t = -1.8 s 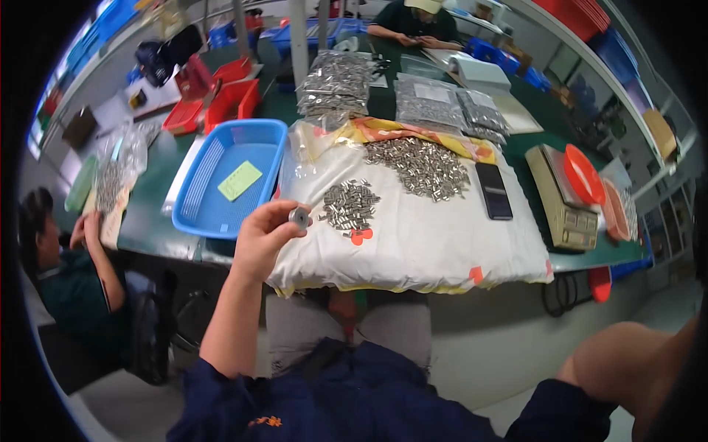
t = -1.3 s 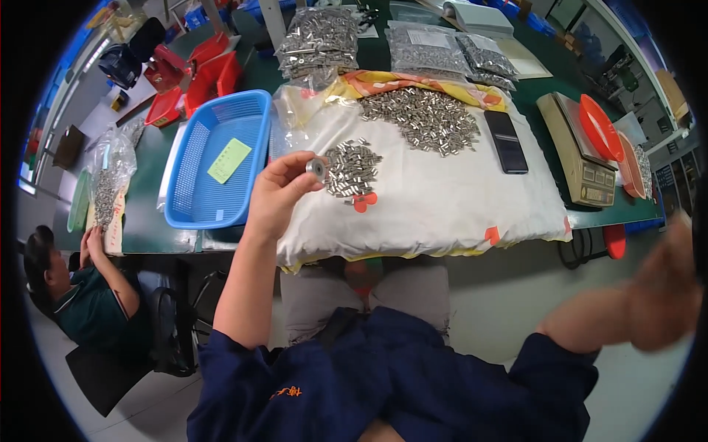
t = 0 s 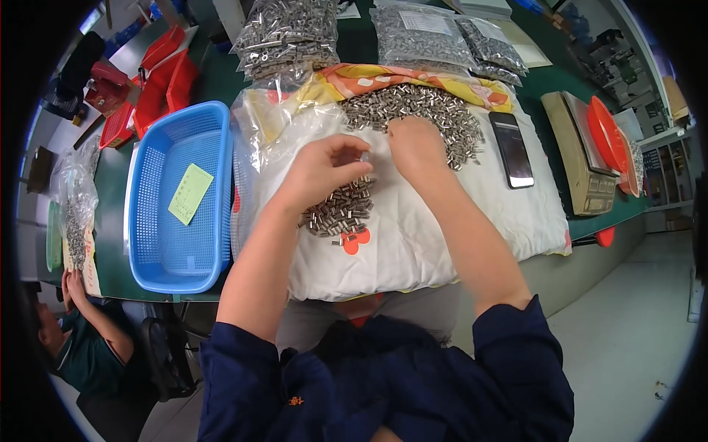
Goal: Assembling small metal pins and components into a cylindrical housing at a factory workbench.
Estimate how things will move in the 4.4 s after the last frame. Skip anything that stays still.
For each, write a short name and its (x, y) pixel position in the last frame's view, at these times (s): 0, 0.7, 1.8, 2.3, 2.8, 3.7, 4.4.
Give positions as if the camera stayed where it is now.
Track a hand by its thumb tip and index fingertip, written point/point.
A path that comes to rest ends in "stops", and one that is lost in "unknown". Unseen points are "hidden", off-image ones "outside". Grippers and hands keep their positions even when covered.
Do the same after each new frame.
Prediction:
round metal cylindrical housing: (364, 158) (339, 142) (350, 146) (344, 172) (352, 153) stops
small metal pin: hidden (372, 137) (355, 147) hidden hidden hidden hidden
left hand: (366, 167)/(364, 152) (339, 152)/(340, 132) (350, 157)/(350, 136) (340, 184)/(345, 162) (354, 165)/(354, 143) (352, 161)/(350, 138) (353, 166)/(353, 143)
right hand: (395, 134)/(397, 133) (379, 140)/(380, 136) (363, 154)/(363, 148) (396, 126)/(396, 121) (388, 140)/(389, 139) (364, 155)/(363, 149) (402, 154)/(408, 152)

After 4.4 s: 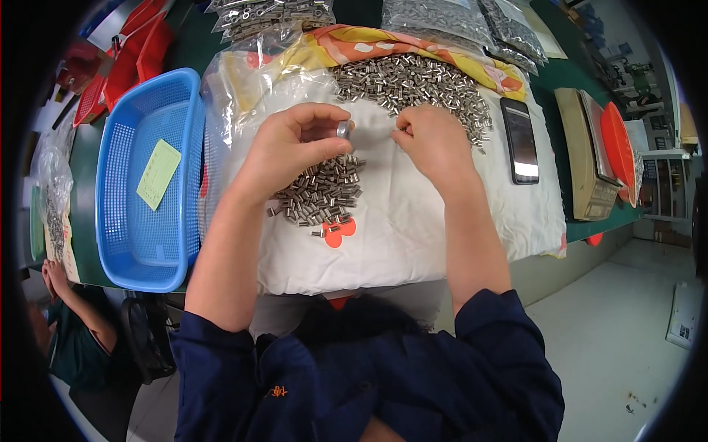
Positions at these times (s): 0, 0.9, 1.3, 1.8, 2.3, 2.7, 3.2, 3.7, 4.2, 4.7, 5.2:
small metal pin: (395, 130) (352, 124) (351, 125) hidden hidden hidden hidden hidden hidden hidden hidden
small metal pin: hidden hidden hidden hidden (377, 124) (354, 129) (348, 129) hidden hidden hidden hidden
small metal pin: hidden hidden hidden hidden hidden hidden hidden hidden (389, 125) (352, 130) (351, 134)
right hand: (400, 133)/(407, 130) (360, 132)/(359, 123) (360, 133)/(361, 127) (394, 105)/(396, 94) (385, 125)/(387, 123) (361, 135)/(360, 126) (358, 137)/(359, 128) (416, 125)/(421, 123) (401, 126)/(404, 127) (361, 134)/(358, 128) (361, 138)/(360, 128)

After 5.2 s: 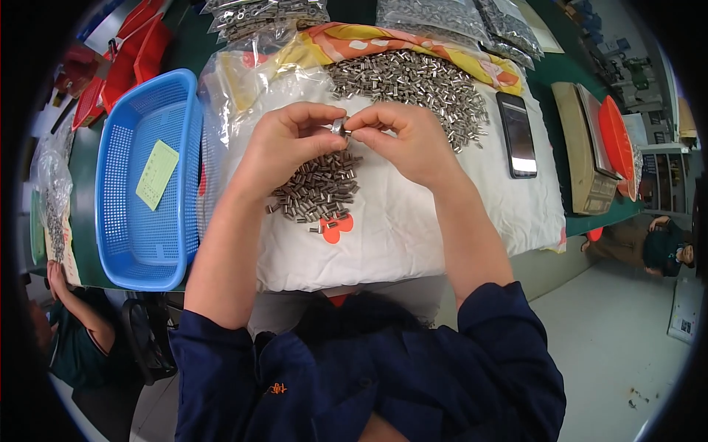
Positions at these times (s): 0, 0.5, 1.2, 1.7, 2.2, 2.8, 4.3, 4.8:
round metal cylindrical housing: (338, 127) (333, 124) (345, 133) (340, 122) (330, 139) (345, 125) (346, 130) (342, 121)
left hand: (338, 140)/(340, 116) (331, 140)/(335, 112) (341, 143)/(344, 122) (337, 134)/(340, 111) (327, 154)/(335, 129) (342, 138)/(345, 112) (345, 141)/(348, 119) (340, 132)/(341, 110)
right hand: (356, 134)/(355, 125) (387, 126)/(393, 122) (360, 142)/(366, 136) (354, 140)/(365, 129) (401, 118)/(400, 118) (360, 134)/(361, 126) (378, 131)/(383, 126) (354, 133)/(353, 127)

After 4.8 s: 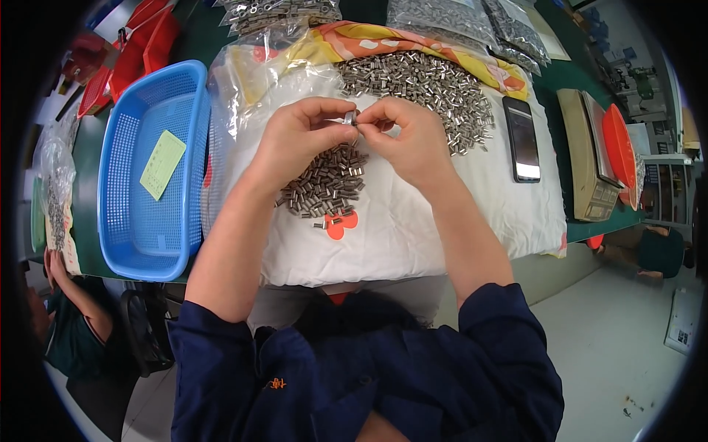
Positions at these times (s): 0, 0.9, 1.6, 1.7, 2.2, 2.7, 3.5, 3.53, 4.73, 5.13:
round metal cylindrical housing: (351, 118) (342, 115) (348, 103) (346, 101) (350, 118) (345, 133) (343, 128) (344, 127) (344, 135) (346, 119)
left hand: (349, 129)/(350, 108) (341, 129)/(346, 103) (353, 115)/(352, 96) (348, 115)/(345, 94) (345, 129)/(349, 104) (342, 139)/(346, 115) (341, 142)/(347, 120) (342, 140)/(348, 118) (340, 151)/(348, 126) (345, 127)/(346, 109)
right hand: (363, 131)/(362, 125) (415, 140)/(413, 136) (422, 134)/(425, 130) (412, 127)/(414, 121) (362, 128)/(360, 120) (358, 138)/(361, 130) (403, 130)/(405, 128) (397, 131)/(399, 128) (399, 109)/(401, 104) (406, 123)/(410, 124)

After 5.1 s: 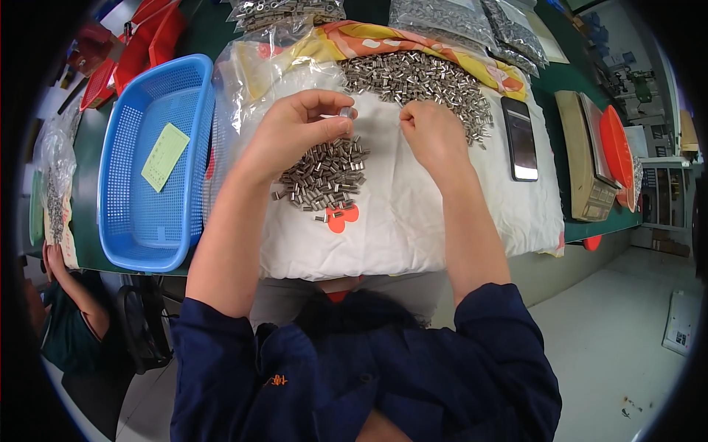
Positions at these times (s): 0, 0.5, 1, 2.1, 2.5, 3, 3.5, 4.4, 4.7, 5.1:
small metal pin: hidden hidden hidden (379, 103) (361, 119) (357, 126) hidden hidden hidden hidden
left hand: (346, 121)/(348, 104) (346, 120)/(350, 102) (351, 133)/(356, 105) (348, 145)/(356, 120) (350, 129)/(353, 104) (350, 138)/(356, 116) (346, 137)/(352, 115) (349, 128)/(352, 104) stops
right hand: (406, 121)/(410, 122) (395, 119)/(400, 118) (366, 129)/(367, 121) (387, 107)/(388, 103) (367, 124)/(365, 117) (365, 128)/(365, 120) (380, 109)/(383, 108) (364, 125)/(363, 118) stops

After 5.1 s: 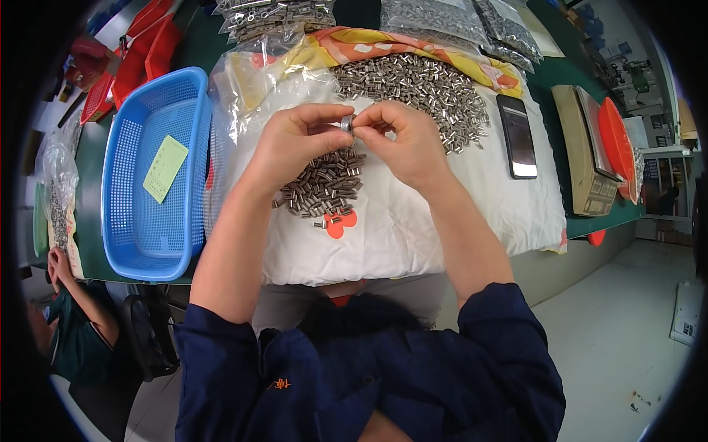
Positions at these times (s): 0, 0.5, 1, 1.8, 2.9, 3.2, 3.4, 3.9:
small metal pin: (353, 126) (352, 128) (353, 123) (354, 140) hidden hidden hidden hidden
small metal pin: hidden hidden hidden hidden hidden (377, 116) (350, 123) (349, 120)
right hand: (359, 132)/(358, 125) (363, 131)/(358, 123) (364, 127)/(361, 118) (360, 143)/(367, 130) (381, 122)/(379, 121) (379, 123)/(381, 118) (360, 126)/(357, 119) (360, 126)/(360, 119)

